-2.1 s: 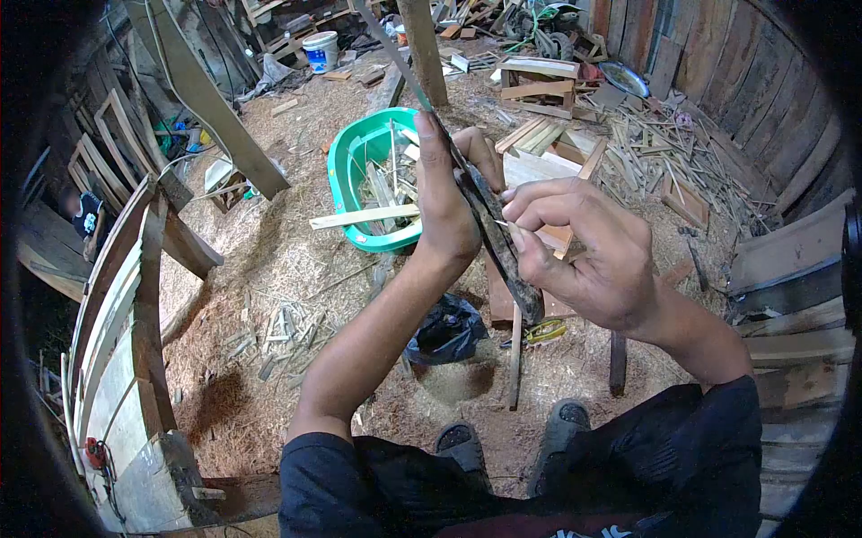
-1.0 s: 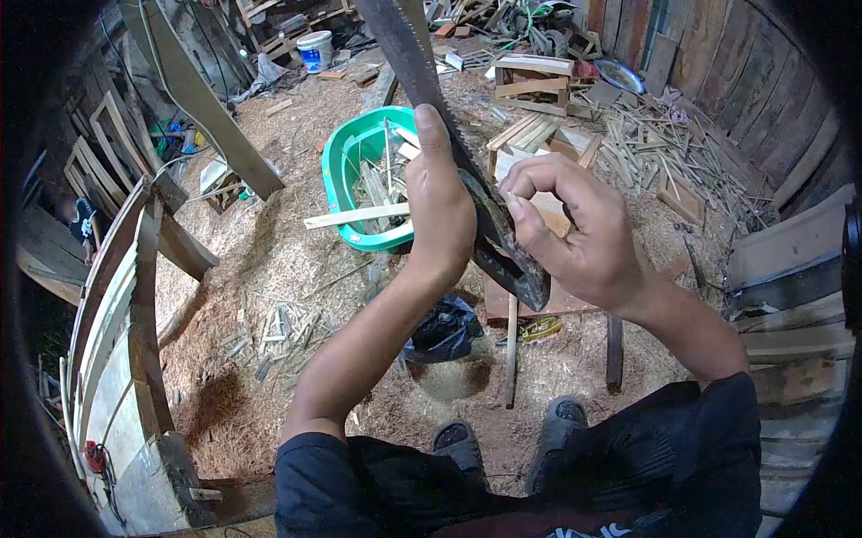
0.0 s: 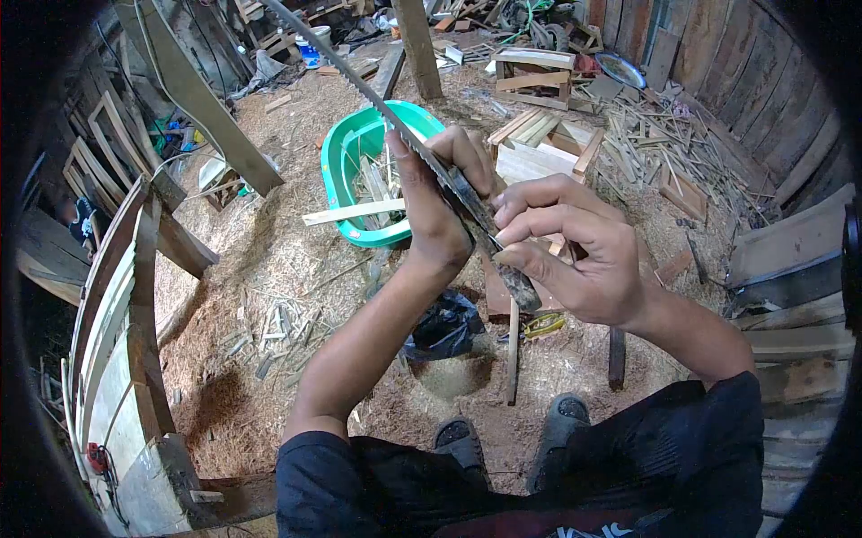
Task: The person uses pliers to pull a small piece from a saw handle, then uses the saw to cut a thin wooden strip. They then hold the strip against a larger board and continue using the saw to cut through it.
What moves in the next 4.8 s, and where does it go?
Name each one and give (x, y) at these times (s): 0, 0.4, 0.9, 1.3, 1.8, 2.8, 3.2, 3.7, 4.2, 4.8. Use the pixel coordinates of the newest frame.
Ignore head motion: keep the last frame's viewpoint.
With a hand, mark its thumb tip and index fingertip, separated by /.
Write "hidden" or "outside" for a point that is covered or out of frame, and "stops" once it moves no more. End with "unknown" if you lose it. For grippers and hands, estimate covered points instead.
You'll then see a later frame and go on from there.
hand saw: (420, 151) (427, 153) (443, 141) (450, 145) (451, 148) (463, 270) (462, 252) (465, 241) (457, 233) (474, 169)
left hand: (370, 141)/(470, 191) (385, 142)/(463, 190) (414, 122)/(460, 178) (431, 126)/(463, 188) (430, 129)/(466, 189) (454, 254)/(472, 278) (449, 243)/(468, 261) (449, 221)/(468, 235) (443, 216)/(467, 236) (450, 133)/(492, 184)
right hand: (508, 261)/(508, 238) (502, 248)/(504, 230) (506, 217)/(498, 207) (506, 212)/(500, 209) (504, 214)/(496, 210) (547, 330)/(547, 321) (545, 349)/(546, 342) (547, 344)/(541, 322) (538, 336)/(535, 314) (540, 360)/(537, 343)

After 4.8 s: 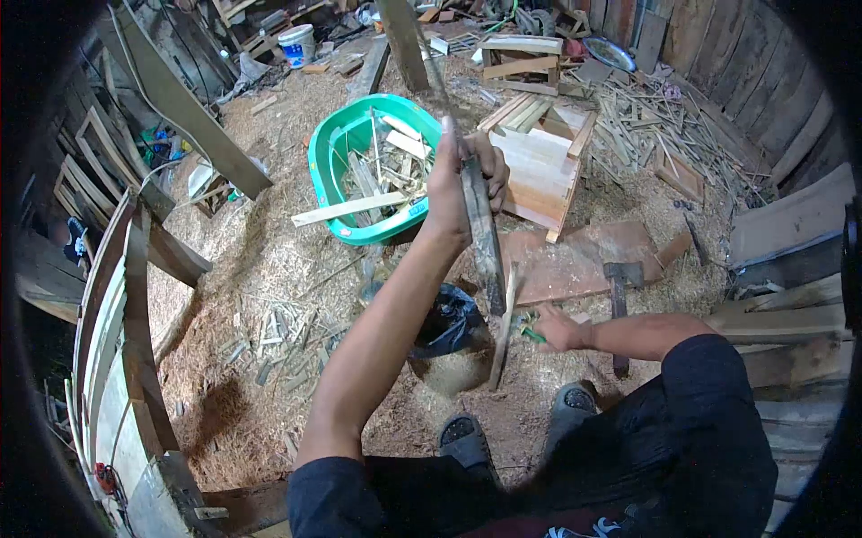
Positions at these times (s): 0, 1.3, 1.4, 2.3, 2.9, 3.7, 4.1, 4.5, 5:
hand saw: (463, 156) (441, 177) (451, 182) (476, 196) (485, 200) (484, 202) (487, 195) stops
green and yellow pliers: (529, 328) (549, 178) (542, 184) (543, 204) (534, 224) (572, 199) (523, 236) (563, 211) (538, 237)
left hand: (436, 119)/(483, 172) (432, 157)/(457, 189) (431, 161)/(462, 194) (465, 173)/(491, 205) (469, 174)/(496, 207) (471, 177)/(498, 216) (475, 177)/(506, 202) (466, 181)/(491, 208) (463, 179)/(495, 196)
right hand: (542, 351)/(539, 334) (546, 207)/(534, 181) (543, 211)/(531, 187) (541, 207)/(547, 184) (537, 214)/(543, 197) (549, 219)/(549, 194) (539, 227)/(535, 204) (553, 214)/(554, 183) (550, 239)/(545, 216)

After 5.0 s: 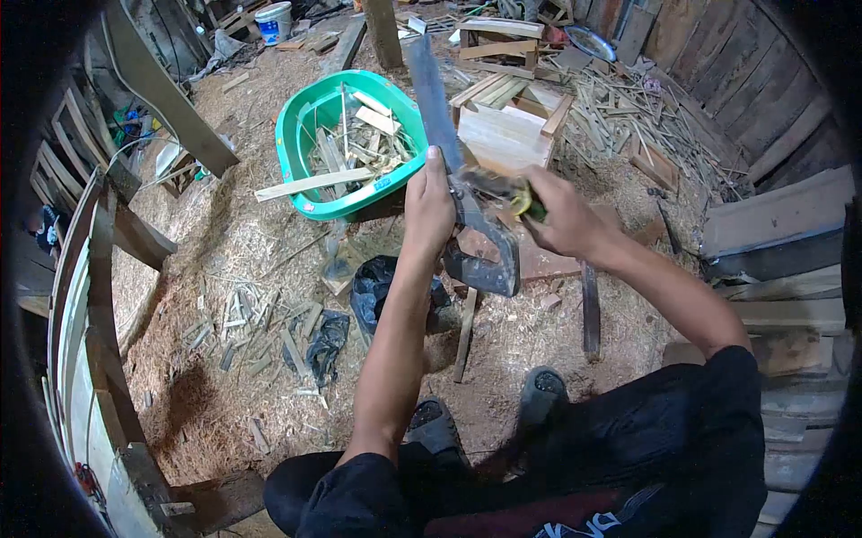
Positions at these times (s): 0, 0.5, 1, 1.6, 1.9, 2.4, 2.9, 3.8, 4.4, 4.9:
hand saw: (450, 161) (422, 147) (427, 147) (436, 148) (445, 148) (445, 153) (448, 165) (442, 166) (452, 166) (450, 170)
green and yellow pliers: (512, 195) (517, 200) (512, 205) (513, 216) (522, 210) (523, 222) (518, 235) (512, 228) (513, 235) (516, 241)
left hand: (431, 144)/(465, 165) (404, 137)/(420, 161) (408, 138)/(419, 157) (420, 140)/(425, 156) (428, 139)/(431, 158) (427, 144)/(433, 160) (432, 157)/(445, 172) (425, 143)/(444, 162) (437, 147)/(445, 162) (435, 147)/(448, 167)
right hand: (522, 212)/(517, 187) (532, 222)/(515, 191) (536, 223)/(516, 189) (534, 234)/(517, 204) (539, 225)/(533, 207) (528, 236)/(539, 230) (511, 263)/(522, 250) (513, 255)/(511, 249) (517, 254)/(523, 247) (525, 262)/(526, 255)

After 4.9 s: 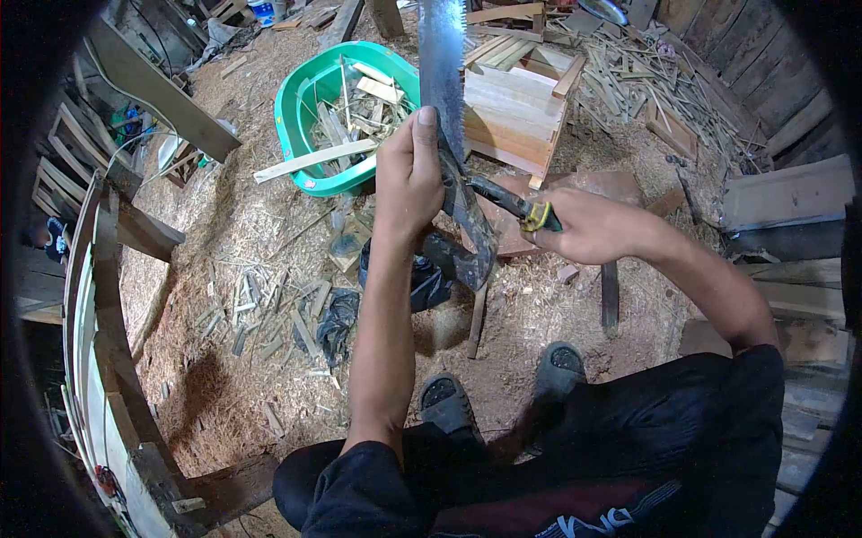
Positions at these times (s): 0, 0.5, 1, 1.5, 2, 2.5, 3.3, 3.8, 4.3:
hand saw: (448, 134) (450, 133) (457, 140) (460, 146) (468, 154) (469, 159) (409, 132) (397, 151) (409, 152)
green and yellow pliers: (528, 213) (528, 205) (530, 213) (532, 219) (535, 226) (533, 233) (537, 188) (523, 210) (535, 206)
left hand: (428, 110)/(447, 131) (430, 108)/(442, 128) (437, 120)/(449, 130) (442, 128)/(453, 142) (454, 136)/(464, 151) (459, 138)/(476, 155) (382, 112)/(419, 132) (335, 116)/(388, 131) (345, 112)/(391, 132)
right hand: (538, 236)/(539, 227) (532, 227)/(525, 206) (552, 234)/(557, 225) (561, 240)/(561, 227) (541, 245)/(557, 234) (541, 253)/(555, 245) (491, 209)/(489, 209) (494, 256)/(494, 209) (502, 259)/(494, 201)

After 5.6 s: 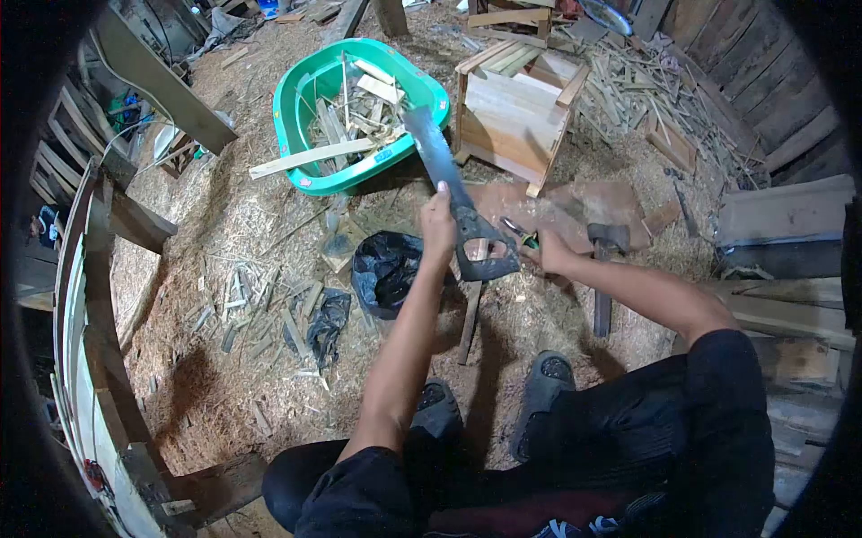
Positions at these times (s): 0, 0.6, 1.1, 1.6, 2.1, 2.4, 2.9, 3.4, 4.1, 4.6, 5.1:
hand saw: (450, 188) (415, 167) (247, 153) hidden hidden hidden (383, 263) (512, 232) (292, 174) (59, 342) (82, 356)
green and yellow pliers: (525, 238) (533, 246) (539, 252) (539, 252) (539, 252) (539, 252) (539, 252) (539, 252) (539, 252) (539, 252) hidden
thin wooden strip: (473, 304) (473, 304) (473, 304) (473, 304) (473, 304) (473, 304) (473, 304) (476, 270) (196, 289) (87, 409) (92, 407)
left hand: (441, 183)/(465, 202) (399, 154)/(430, 161) (225, 136)/(250, 206) unknown
right hand: (517, 246)/(532, 242) (466, 223)/(466, 192) (260, 144)/(320, 135) unknown

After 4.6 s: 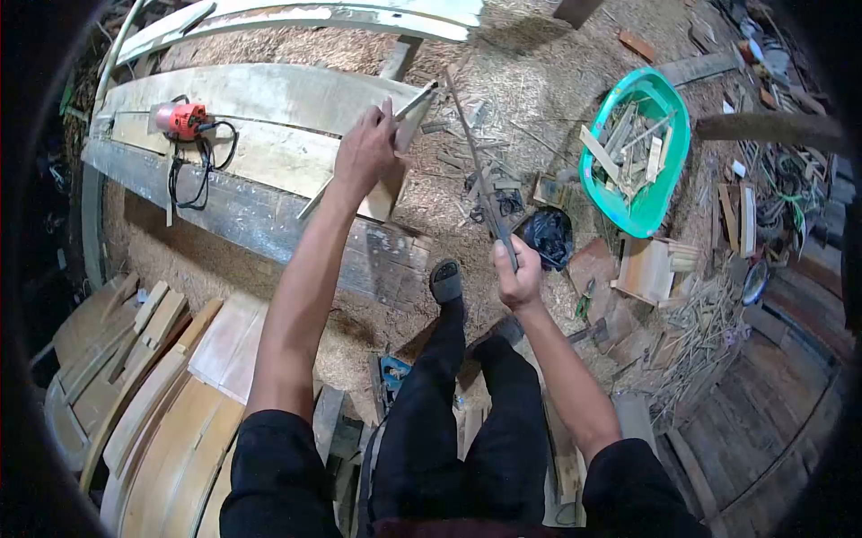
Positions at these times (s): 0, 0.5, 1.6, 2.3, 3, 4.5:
hand saw: (481, 178) (444, 152) (433, 123) (441, 131) (443, 128) (420, 99)
thin wooden strip: (368, 151) (360, 139) (363, 138) (368, 140) (366, 130) hidden
left hand: (389, 130)/(389, 99) (373, 106)/(359, 94) (356, 87)/(319, 90) (360, 93)/(323, 93) (351, 77)/(312, 82) unknown
right hand: (495, 244)/(501, 262) (473, 199)/(482, 215) (468, 160)/(479, 179) (478, 177)/(491, 196) (475, 173)/(485, 188) (455, 130)/(469, 149)

